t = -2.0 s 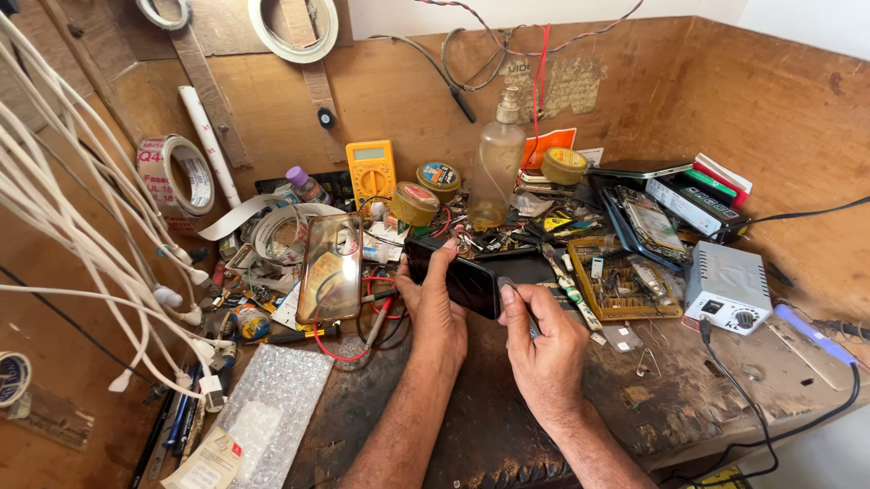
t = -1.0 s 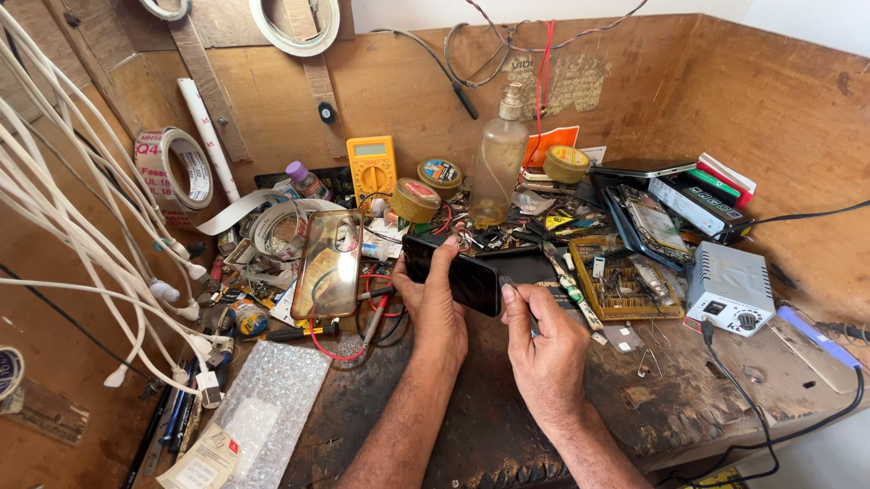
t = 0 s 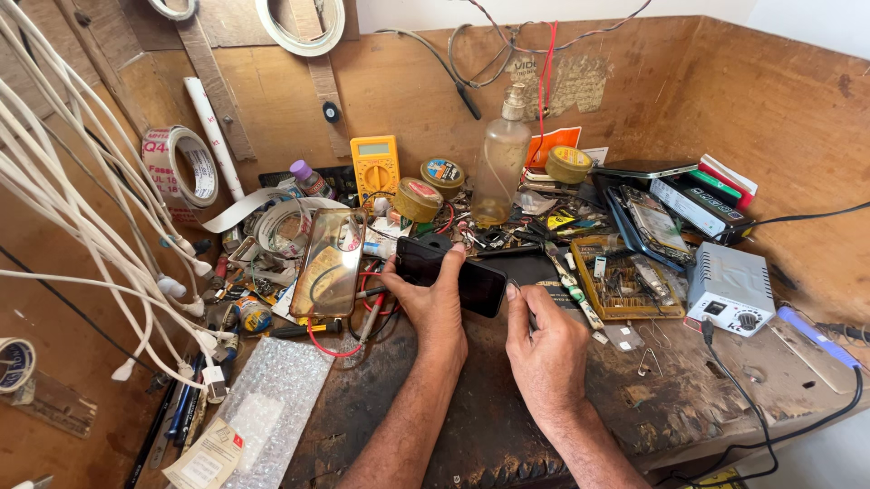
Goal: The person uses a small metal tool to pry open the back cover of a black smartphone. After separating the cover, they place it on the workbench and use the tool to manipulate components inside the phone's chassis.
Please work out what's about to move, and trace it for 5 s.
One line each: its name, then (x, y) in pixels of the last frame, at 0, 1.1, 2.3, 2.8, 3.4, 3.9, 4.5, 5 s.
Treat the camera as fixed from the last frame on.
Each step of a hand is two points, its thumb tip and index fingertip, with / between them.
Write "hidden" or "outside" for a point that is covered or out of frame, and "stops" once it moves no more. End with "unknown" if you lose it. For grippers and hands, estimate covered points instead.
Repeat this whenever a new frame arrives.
small metal pry tool with wrapped handle: (529, 316) (530, 307) (525, 289) (558, 311) (543, 329) (531, 324) (515, 299) (516, 295)
left hand: (458, 249)/(404, 249) (466, 248)/(403, 241) (469, 251)/(403, 240) (451, 247)/(410, 227) (462, 246)/(422, 228) (470, 246)/(422, 230) (470, 245)/(417, 234) (422, 237)/(412, 238)
right hand: (511, 294)/(514, 309) (517, 293)/(522, 311) (517, 291)/(523, 290) (533, 296)/(528, 295) (516, 313)/(518, 304) (519, 313)/(523, 304) (516, 307)/(521, 305) (516, 298)/(519, 292)

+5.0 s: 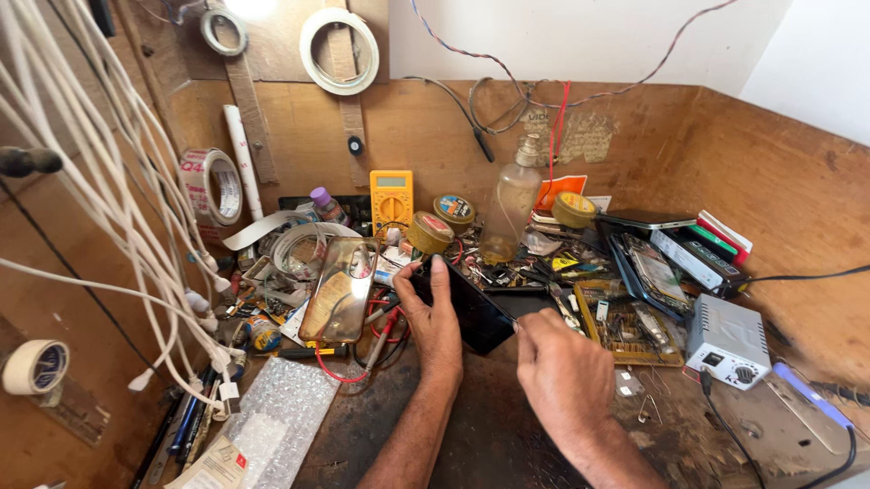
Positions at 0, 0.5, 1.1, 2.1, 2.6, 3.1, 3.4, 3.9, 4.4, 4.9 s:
small metal pry tool with wrapped handle: (521, 327) (525, 324) (513, 323) (544, 340) (553, 333) (546, 338) (518, 327) (528, 325) (526, 322) (501, 313)
left hand: (435, 265)/(424, 265) (445, 264)/(419, 266) (439, 265)/(422, 273) (446, 267)/(430, 270) (455, 267)/(440, 268) (460, 268)/(447, 268) (460, 268)/(447, 271) (455, 270)/(441, 275) (453, 270)/(440, 276) (436, 267)/(439, 281)
right hand: (520, 330)/(523, 324) (520, 322)/(522, 317) (518, 332)/(521, 318) (528, 338)/(529, 322) (526, 321)/(527, 306) (519, 329)/(517, 313) (512, 333)/(514, 318) (513, 315)/(512, 308) (510, 312)/(513, 306) (504, 325)/(508, 314)

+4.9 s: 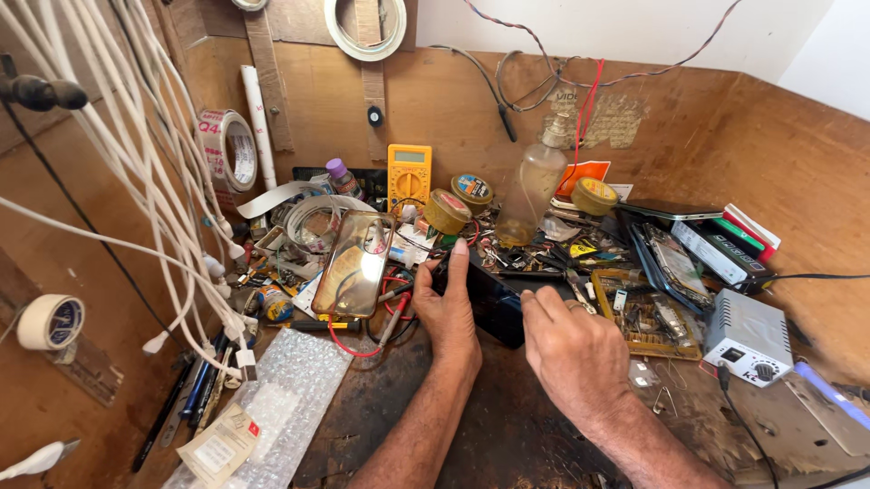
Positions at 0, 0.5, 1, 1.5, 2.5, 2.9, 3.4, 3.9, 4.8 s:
black smartphone: (483, 299) (493, 302) (500, 308) (490, 299) (498, 308) (495, 308) (503, 317) (509, 319) (522, 308)
black phone back cover: (483, 299) (493, 302) (500, 308) (490, 299) (498, 308) (495, 308) (503, 317) (509, 319) (522, 308)
small metal pry tool with wrapped handle: (525, 299) (547, 302) (566, 330) (599, 330) (602, 364) stops
left hand: (458, 247)/(458, 263) (460, 247)/(460, 263) (491, 255)/(477, 259) (465, 247)/(457, 244) (480, 250)/(472, 254) (481, 251)/(473, 254) (490, 255)/(483, 259) (499, 257)/(489, 264) (536, 306)/(468, 277)
right hand: (526, 311)/(531, 300) (529, 303)/(532, 300) (542, 320)/(546, 311) (576, 317)/(580, 310) (551, 338)/(548, 320) (547, 342)/(543, 318) (545, 357)/(554, 297) (545, 357)/(555, 303) (559, 351)/(588, 303)

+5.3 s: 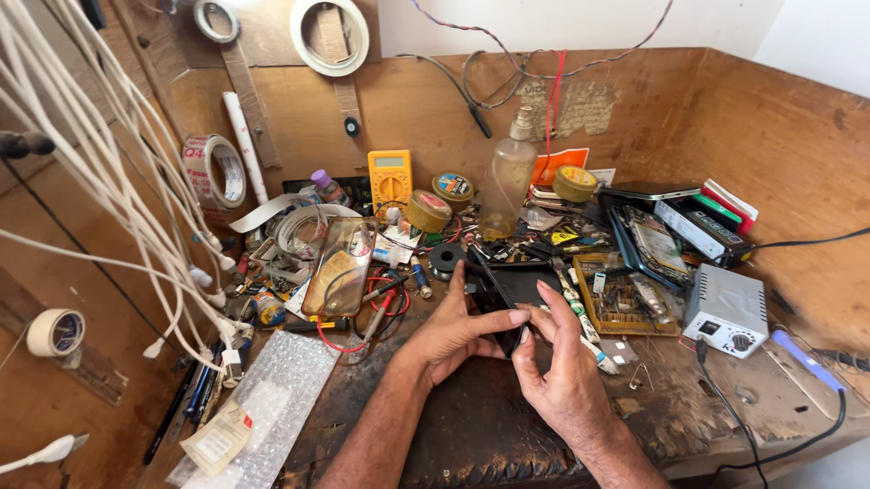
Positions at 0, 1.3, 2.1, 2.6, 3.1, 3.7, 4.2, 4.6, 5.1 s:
black smartphone: (495, 300) (493, 303) (471, 303) (467, 297) (470, 300) (464, 298) (458, 291) stops
black phone back cover: (495, 300) (493, 303) (471, 303) (467, 297) (470, 300) (464, 298) (458, 291) stops
small metal pry tool with wrapped handle: (589, 348) (589, 348) (589, 348) (589, 348) (589, 348) (589, 348) (564, 329) (554, 337) (530, 342)
left hand: (515, 316)/(458, 268) (516, 326)/(457, 265) (464, 263)/(440, 252) (443, 259)/(450, 260) (451, 258)/(448, 257) (444, 259)/(435, 258) (452, 261)/(438, 261) (442, 258)/(432, 259) (445, 257)/(436, 254)
right hand: (523, 337)/(545, 287) (518, 341)/(546, 283) (514, 348)/(523, 295) (504, 340)/(509, 310) (500, 340)/(503, 321) (522, 322)/(530, 303) (554, 332)/(567, 312) (538, 320)/(540, 308) (512, 327)/(518, 310)

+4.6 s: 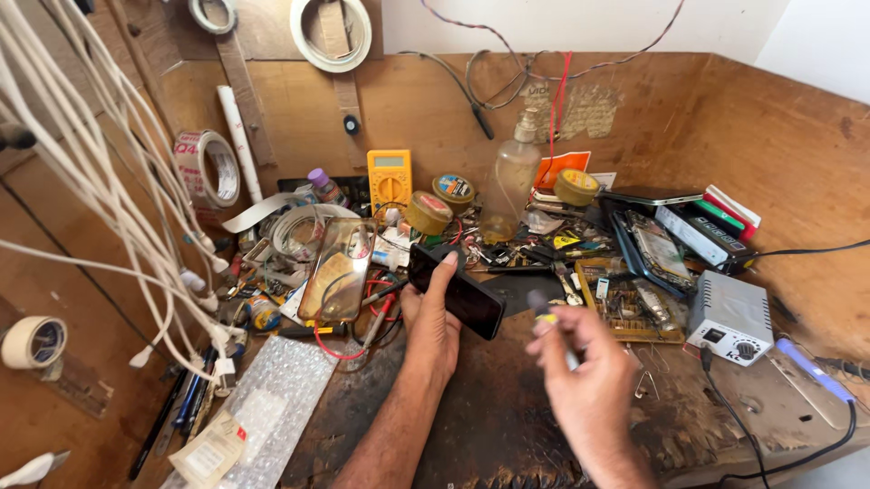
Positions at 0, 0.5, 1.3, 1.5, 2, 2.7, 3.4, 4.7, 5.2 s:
black smartphone: (455, 292) (456, 293) (456, 295) (460, 296) (463, 289) (463, 287) (481, 298) stops
black phone back cover: (455, 292) (456, 293) (456, 295) (460, 296) (463, 289) (463, 287) (481, 298) stops
small metal pry tool with wrapped handle: (561, 344) (537, 349) (527, 337) (524, 333) (526, 330) (532, 345) (525, 278) hidden (483, 252)
left hand: (447, 262)/(436, 262) (450, 261)/(440, 257) (455, 264)/(421, 269) (460, 265)/(430, 266) (492, 283)/(439, 258) (485, 292)/(422, 251) (503, 301)/(450, 247) (508, 297)/(455, 255) (510, 303)/(449, 258)
right hand: (545, 326)/(547, 314) (519, 334)/(526, 316) (521, 333)/(525, 326) (518, 327)/(522, 321) (520, 325)/(524, 316) (516, 334)/(522, 320) (514, 275)/(515, 265) (478, 264)/(483, 263) (478, 252)/(485, 246)

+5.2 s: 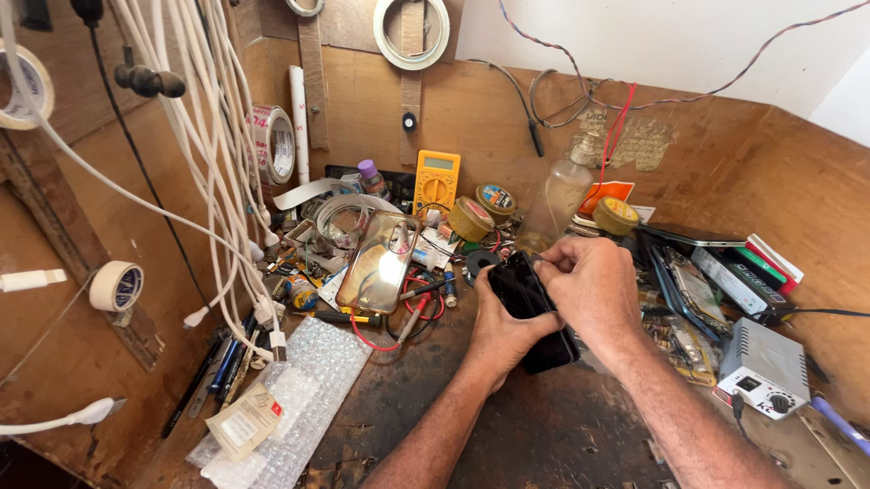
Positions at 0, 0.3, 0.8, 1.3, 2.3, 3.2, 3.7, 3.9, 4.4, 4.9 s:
black phone back cover: (533, 312) (534, 309) (542, 305) (542, 305) (540, 313) (565, 306) (586, 308) (598, 316) (607, 340) (601, 344)
small metal pry tool with wrapped handle: (551, 265) (570, 257) (602, 359) hidden hidden (614, 395) (614, 395) (614, 395) hidden hidden
left hand: (564, 319)/(501, 266) (559, 319)/(493, 261) (548, 307)/(518, 256) (542, 304)/(521, 258) (502, 285)/(539, 289) (504, 286)/(539, 292) (498, 282)/(547, 289) (495, 282)/(543, 287) (491, 280)/(542, 285) (500, 278)/(550, 289)
right hand: (540, 265)/(546, 260) (557, 257)/(560, 254) (597, 360)/(608, 361) (571, 339)/(547, 343) (523, 357)/(554, 324) (573, 321)/(569, 323) (614, 321)/(597, 334) (635, 327)/(607, 340) (646, 348)/(596, 362) (643, 358)/(601, 371)

